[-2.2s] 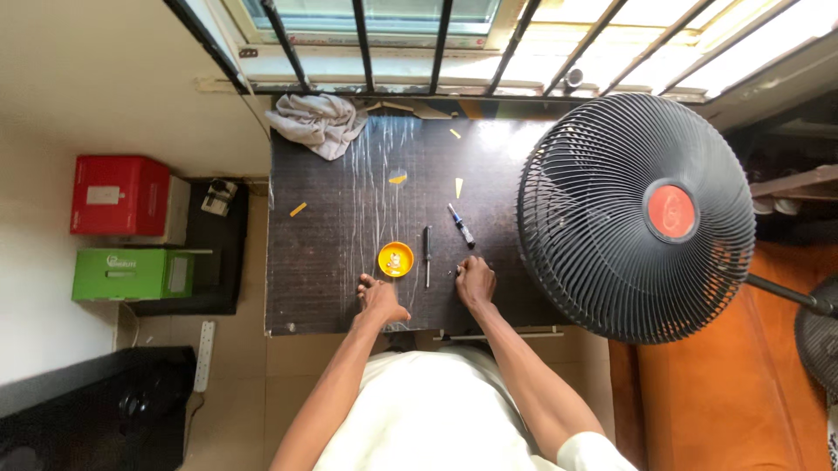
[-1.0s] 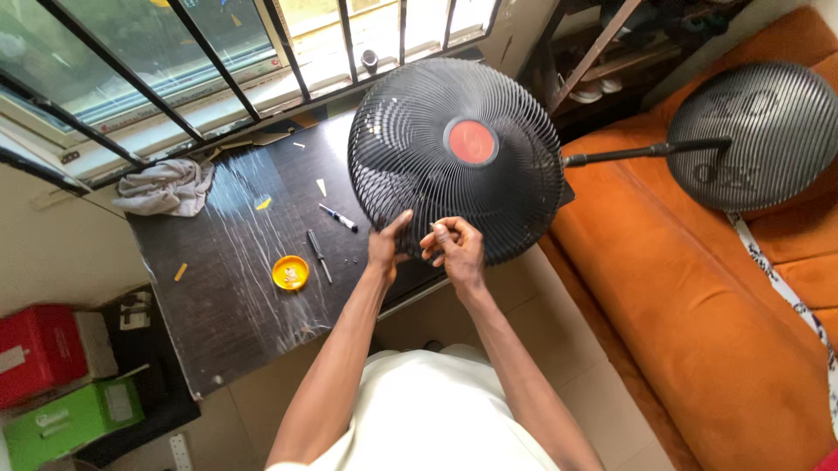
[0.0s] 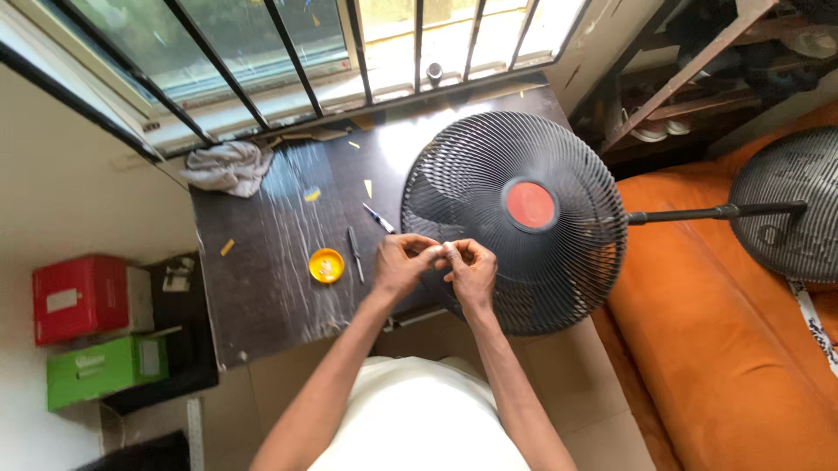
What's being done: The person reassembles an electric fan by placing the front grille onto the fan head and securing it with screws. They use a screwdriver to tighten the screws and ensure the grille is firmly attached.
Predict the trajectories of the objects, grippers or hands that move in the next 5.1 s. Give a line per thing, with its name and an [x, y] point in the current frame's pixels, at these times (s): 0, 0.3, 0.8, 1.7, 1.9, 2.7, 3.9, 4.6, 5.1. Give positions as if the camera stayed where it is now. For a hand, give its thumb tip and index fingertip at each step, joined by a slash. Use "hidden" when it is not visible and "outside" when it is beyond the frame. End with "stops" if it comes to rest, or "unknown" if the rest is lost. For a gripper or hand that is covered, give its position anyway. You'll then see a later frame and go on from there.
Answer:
tiny metal screw: [444, 246] [425, 231] [394, 207] [393, 191] [389, 194] hidden hidden hidden hidden
left hand: [437, 247]/[435, 245] [399, 224]/[400, 223] [390, 210]/[395, 209] [389, 190]/[393, 196] [386, 192]/[391, 200] [387, 237]/[390, 246] [395, 252]/[401, 257] [396, 252]/[397, 253] [397, 250]/[396, 247]
right hand: [447, 244]/[445, 250] [409, 217]/[411, 222] [394, 200]/[394, 203] [396, 189]/[393, 191] [392, 191]/[390, 193] [404, 241]/[412, 207] [405, 271]/[422, 215] stops

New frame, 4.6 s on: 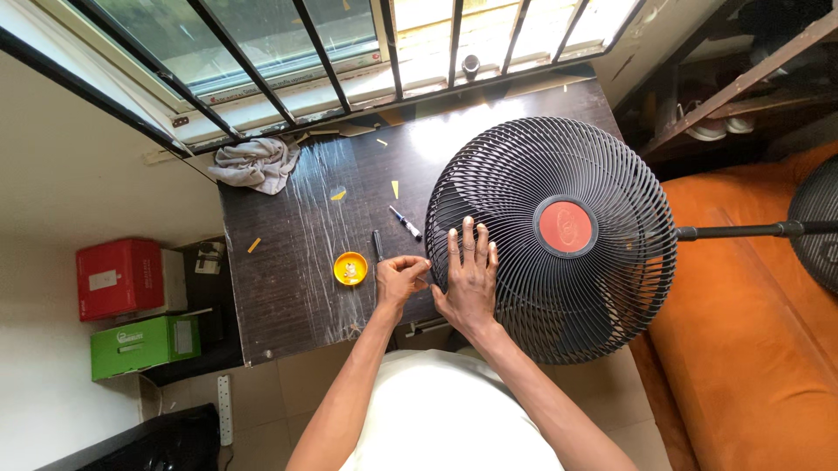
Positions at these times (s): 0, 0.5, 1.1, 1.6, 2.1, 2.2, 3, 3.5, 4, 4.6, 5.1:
small blue and clear screwdriver: [406, 222] [406, 222] [406, 222] [406, 222] [406, 222] [406, 222] [406, 222] [413, 225] [420, 225] [444, 229] [461, 229]
left hand: [426, 262]/[427, 262] [428, 261]/[426, 257] [428, 260]/[427, 255] [431, 246]/[429, 242] [423, 249]/[426, 241] [416, 251]/[419, 243] [391, 248]/[385, 244] [403, 237]/[408, 219] [406, 233]/[412, 227] [428, 238]/[432, 215] [433, 235]/[434, 214]

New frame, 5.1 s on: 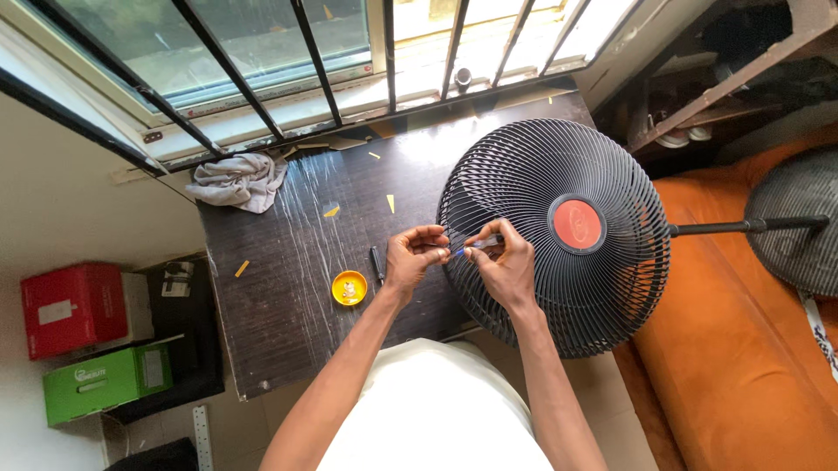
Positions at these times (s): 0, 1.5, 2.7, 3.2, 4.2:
left hand: [441, 252]/[440, 232] [446, 263]/[441, 252] stops
right hand: [469, 247]/[480, 239] [455, 251]/[465, 241] [466, 256]/[455, 251] [453, 252]/[465, 245] [461, 254]/[464, 248]

